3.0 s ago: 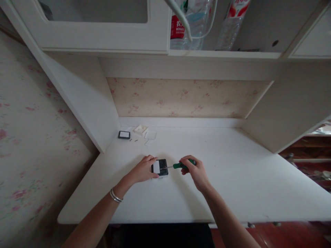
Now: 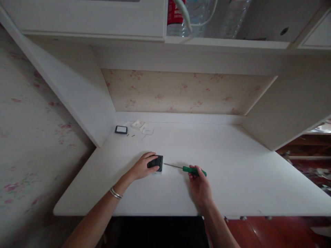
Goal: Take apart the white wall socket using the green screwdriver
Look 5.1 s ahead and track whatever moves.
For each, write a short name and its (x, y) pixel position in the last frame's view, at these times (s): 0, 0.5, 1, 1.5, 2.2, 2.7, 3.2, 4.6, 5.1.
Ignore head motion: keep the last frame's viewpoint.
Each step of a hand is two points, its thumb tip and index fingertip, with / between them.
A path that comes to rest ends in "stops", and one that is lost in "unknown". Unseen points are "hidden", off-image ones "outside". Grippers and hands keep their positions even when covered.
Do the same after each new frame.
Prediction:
green screwdriver: (188, 169) (186, 168) (172, 155) (167, 151) (161, 149) (160, 151) (160, 151) (150, 154) (150, 155)
left hand: (157, 166)/(158, 157) (155, 176)/(152, 156) (154, 178)/(153, 159) stops
right hand: (198, 168)/(197, 167) (196, 166)/(195, 165) (177, 144)/(181, 144) (173, 136)/(170, 144) (159, 138)/(162, 139) (157, 150)/(157, 146) (157, 148)/(160, 147) (151, 150)/(150, 149) (148, 149)/(151, 150)

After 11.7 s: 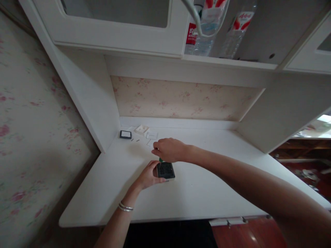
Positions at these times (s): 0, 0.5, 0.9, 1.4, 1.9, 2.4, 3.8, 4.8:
green screwdriver: (161, 159) (160, 157) (159, 153) (156, 159) (157, 155) (177, 148) (186, 165) (192, 168)
dark grey socket module: (165, 170) (166, 170) (166, 170) (166, 170) (165, 170) (166, 171) (163, 156) (172, 161)
white socket back box: (168, 179) (168, 179) (167, 179) (167, 179) (167, 180) (170, 180) (174, 172) (174, 172)
left hand: (166, 181)/(163, 162) (165, 181)/(163, 162) (165, 181)/(163, 163) (165, 181)/(162, 163) (164, 181)/(162, 163) (165, 183)/(163, 163) (163, 164)/(157, 150) (170, 168)/(164, 155)
right hand: (154, 151)/(157, 151) (160, 157)/(153, 150) (157, 155)/(154, 147) (158, 150)/(156, 148) (161, 158)/(154, 147) (176, 146)/(172, 146) (181, 170)/(179, 169) (181, 161)/(175, 159)

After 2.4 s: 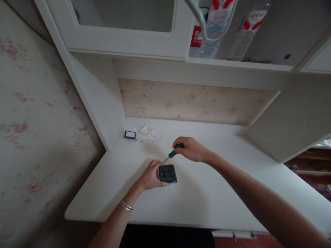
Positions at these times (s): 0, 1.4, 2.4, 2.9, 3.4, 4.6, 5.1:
green screwdriver: (173, 153) (182, 171) stops
dark grey socket module: (168, 174) (165, 159) (173, 165) (173, 166) stops
left hand: (166, 187)/(164, 165) (164, 167)/(159, 152) (171, 172)/(166, 158) (168, 166)/(167, 160) (168, 167)/(169, 165) (171, 168)/(170, 166) (172, 168)/(171, 168)
right hand: (177, 149)/(173, 149) (183, 174)/(180, 173) (182, 165)/(176, 162) (182, 167)/(177, 162) (181, 168)/(178, 163) (183, 166)/(180, 166) (184, 166)/(179, 165)

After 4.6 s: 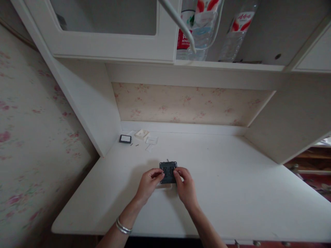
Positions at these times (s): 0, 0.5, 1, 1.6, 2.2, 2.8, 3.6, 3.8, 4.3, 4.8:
dark grey socket module: (168, 172) (168, 172) (167, 173) (155, 169) (138, 172) (138, 169) (155, 163) (157, 162) (166, 145) (158, 141)
small metal screw: hidden hidden (171, 171) (170, 155) (142, 151) (137, 152) stops
left hand: (164, 174)/(164, 172) (165, 174)/(165, 173) (163, 174)/(164, 174) (150, 171)/(151, 170) (131, 175)/(132, 174) (132, 171)/(133, 170) (151, 161)/(151, 162) (149, 159)/(151, 159) (141, 154)/(143, 154) (141, 152)/(142, 152)
right hand: (176, 172)/(174, 171) (178, 171)/(172, 170) (174, 172)/(169, 170) (171, 152)/(169, 153) (145, 153)/(143, 153) (140, 152)/(138, 158) (159, 157)/(159, 161) (162, 155)/(160, 158) (169, 146)/(168, 146) (158, 146)/(158, 148)

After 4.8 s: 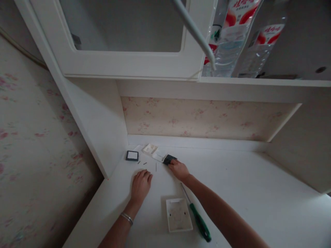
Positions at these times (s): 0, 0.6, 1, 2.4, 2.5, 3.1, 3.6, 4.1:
dark grey socket module: (170, 160) (167, 153) stops
white socket back box: (178, 215) (178, 215) (177, 214) (167, 165) stops
left hand: (151, 176)/(152, 174) (149, 174)/(151, 173) (147, 175)/(149, 171) (168, 190)/(166, 185) (173, 203)/(172, 198) (164, 181)/(167, 177) (164, 181)/(167, 175) (191, 212)/(190, 212)
right hand: (170, 167)/(170, 169) (170, 166)/(167, 166) (189, 231)/(188, 227) (211, 216)/(206, 209) (216, 227)/(209, 219) (214, 227)/(208, 221) (215, 228)/(209, 223) (211, 227)/(208, 222)

